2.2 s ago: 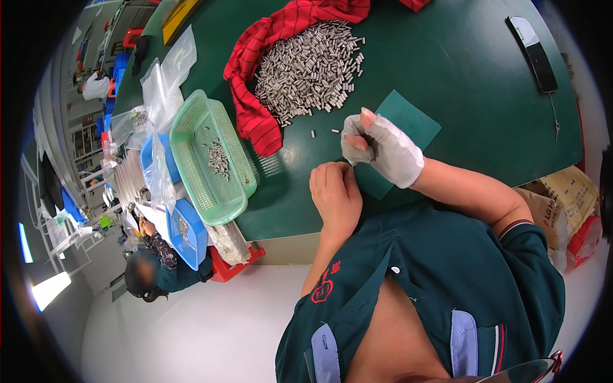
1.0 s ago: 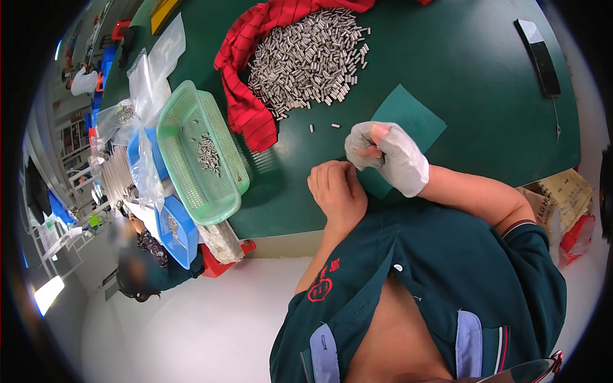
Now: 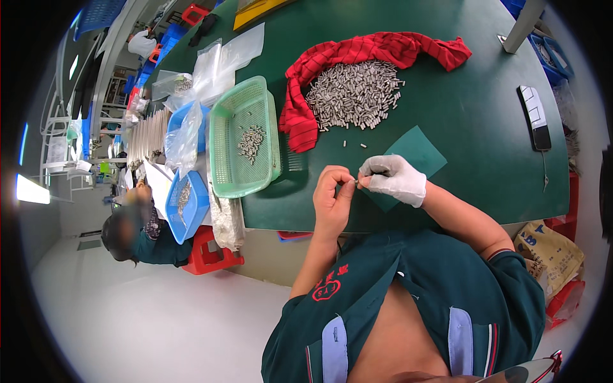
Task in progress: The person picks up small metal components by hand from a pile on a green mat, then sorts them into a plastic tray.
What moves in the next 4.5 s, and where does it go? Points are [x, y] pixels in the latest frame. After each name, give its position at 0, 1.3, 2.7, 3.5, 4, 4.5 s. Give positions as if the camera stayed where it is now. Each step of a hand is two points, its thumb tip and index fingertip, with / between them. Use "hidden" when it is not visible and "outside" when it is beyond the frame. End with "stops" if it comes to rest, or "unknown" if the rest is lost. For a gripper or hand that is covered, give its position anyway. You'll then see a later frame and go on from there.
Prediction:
left hand: [353, 181]/[350, 180] [343, 148]/[340, 144] [367, 179]/[368, 174] [363, 183]/[363, 181] stops
right hand: [363, 181]/[360, 181] [365, 191]/[365, 192] [393, 128]/[383, 147] [406, 119]/[394, 157] [403, 119]/[393, 156] [395, 126]/[391, 161]

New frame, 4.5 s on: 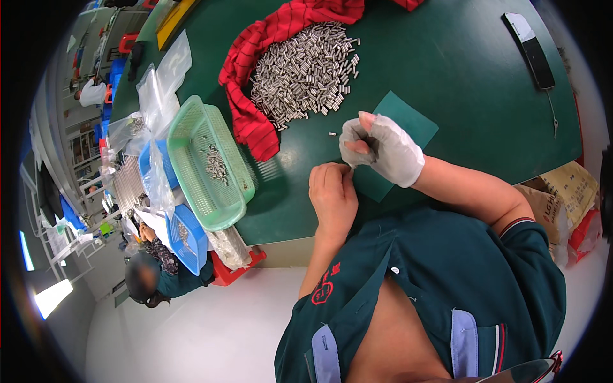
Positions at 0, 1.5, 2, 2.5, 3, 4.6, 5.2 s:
small metal cylinder: [331, 134] [331, 134] [331, 134] [331, 133] [328, 151] [353, 164] [353, 165]
left hand: [347, 171]/[344, 172] [333, 179]/[327, 179] [220, 184]/[214, 183] [330, 136]/[326, 129] [327, 150]/[324, 149] [349, 169]/[347, 165] [350, 169]/[348, 167]
right hand: [360, 109]/[368, 150] [341, 181]/[341, 178] [348, 172]/[348, 172] [361, 123]/[366, 143] [359, 128]/[364, 146] [378, 93]/[372, 136] [374, 98]/[371, 138]

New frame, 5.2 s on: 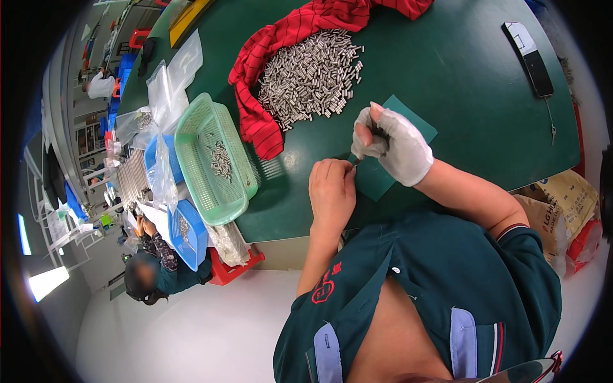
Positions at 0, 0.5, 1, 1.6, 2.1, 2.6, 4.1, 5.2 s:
small metal cylinder: [353, 167] [355, 167] [354, 167] [354, 166] [341, 169] [330, 185] hidden hidden
left hand: [350, 171]/[348, 169] [349, 173]/[348, 169] [350, 172]/[348, 170] [350, 171]/[350, 169] [340, 169]/[336, 168] [331, 177]/[327, 177] [317, 128]/[312, 126] [336, 116]/[329, 106]
right hand: [373, 102]/[371, 139] [367, 108]/[367, 144] [366, 110]/[368, 145] [364, 116]/[373, 150] [355, 135]/[363, 152] [341, 174]/[341, 173] [363, 149]/[365, 160] [359, 157]/[361, 167]

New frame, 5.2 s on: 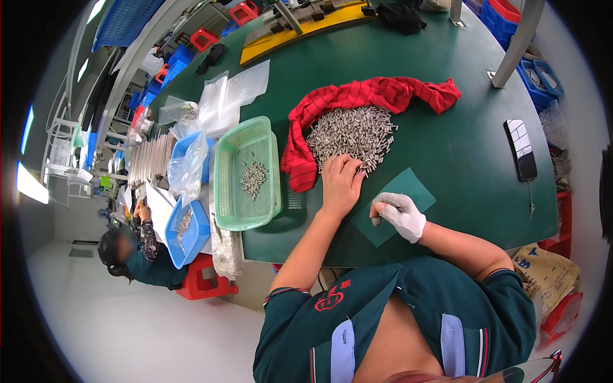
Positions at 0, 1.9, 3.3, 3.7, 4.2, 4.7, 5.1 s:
left hand: [362, 174]/[359, 164] [304, 200]/[298, 189] [308, 189]/[305, 183] [304, 202]/[300, 196] [320, 159]/[317, 156] [308, 157]/[304, 155] [307, 161]/[304, 162]
right hand: [376, 205]/[374, 215] [376, 206]/[374, 216] [376, 203]/[375, 213] [375, 203]/[374, 214] [377, 202]/[375, 214] [389, 97]/[385, 95] [363, 90]/[367, 84]

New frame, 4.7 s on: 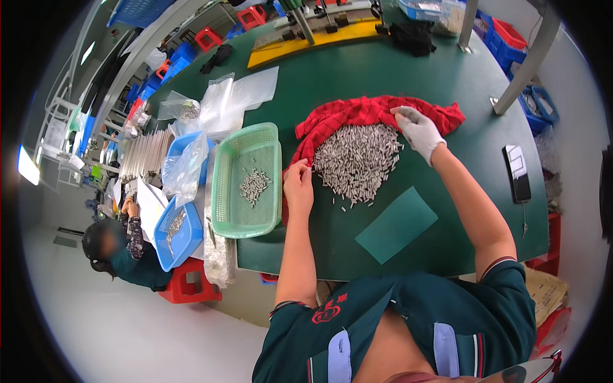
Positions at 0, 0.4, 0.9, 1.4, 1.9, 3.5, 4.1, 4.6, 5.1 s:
red striped cloth: [356, 111] [347, 114] [347, 113] [340, 109] [355, 123] stops
thin metal hand tool: hidden hidden hidden hidden hidden [379, 237] [389, 232] [396, 228] [394, 229]
small metal cylinder: [310, 167] [311, 174] [309, 176] [309, 170] [309, 222] [361, 244] hidden hidden hidden
left hand: [309, 169]/[306, 168] [308, 174]/[305, 174] [305, 180]/[302, 180] [304, 173]/[302, 171] [304, 221]/[304, 219] [358, 246]/[357, 244] stops
right hand: [396, 117]/[392, 115] [368, 108]/[371, 102] [368, 102]/[371, 105] [401, 114]/[412, 113] [434, 143]/[415, 160] [416, 204]/[399, 234] [405, 203]/[392, 232] [403, 203]/[391, 232] [400, 205]/[388, 233]

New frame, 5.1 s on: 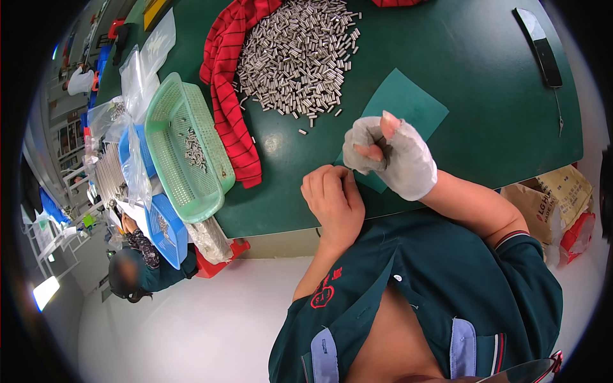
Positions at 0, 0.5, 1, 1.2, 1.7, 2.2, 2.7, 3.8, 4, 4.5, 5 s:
thin metal hand tool: [384, 150] [377, 163] hidden hidden hidden hidden hidden hidden hidden hidden [355, 175]
small metal cylinder: [253, 140] [253, 140] [253, 140] [253, 140] [253, 140] [253, 140] hidden [316, 161] [320, 160] hidden hidden
left hand: [346, 175]/[344, 173] [346, 176]/[345, 173] [330, 174]/[324, 176] [318, 180]/[313, 181] [326, 179]/[319, 180] [197, 189]/[194, 189] [262, 138]/[253, 135] [310, 164]/[307, 158] [315, 162]/[312, 156] [332, 163]/[333, 158] [345, 168]/[343, 163]
right hand: [383, 111]/[376, 156] [382, 125]/[376, 166] [367, 136]/[362, 158] [337, 179]/[336, 178] [338, 182]/[335, 183] [343, 175]/[342, 177] [344, 172]/[343, 173] [349, 160]/[350, 163] [352, 153]/[351, 160] [383, 103]/[364, 129] [412, 109]/[362, 135]

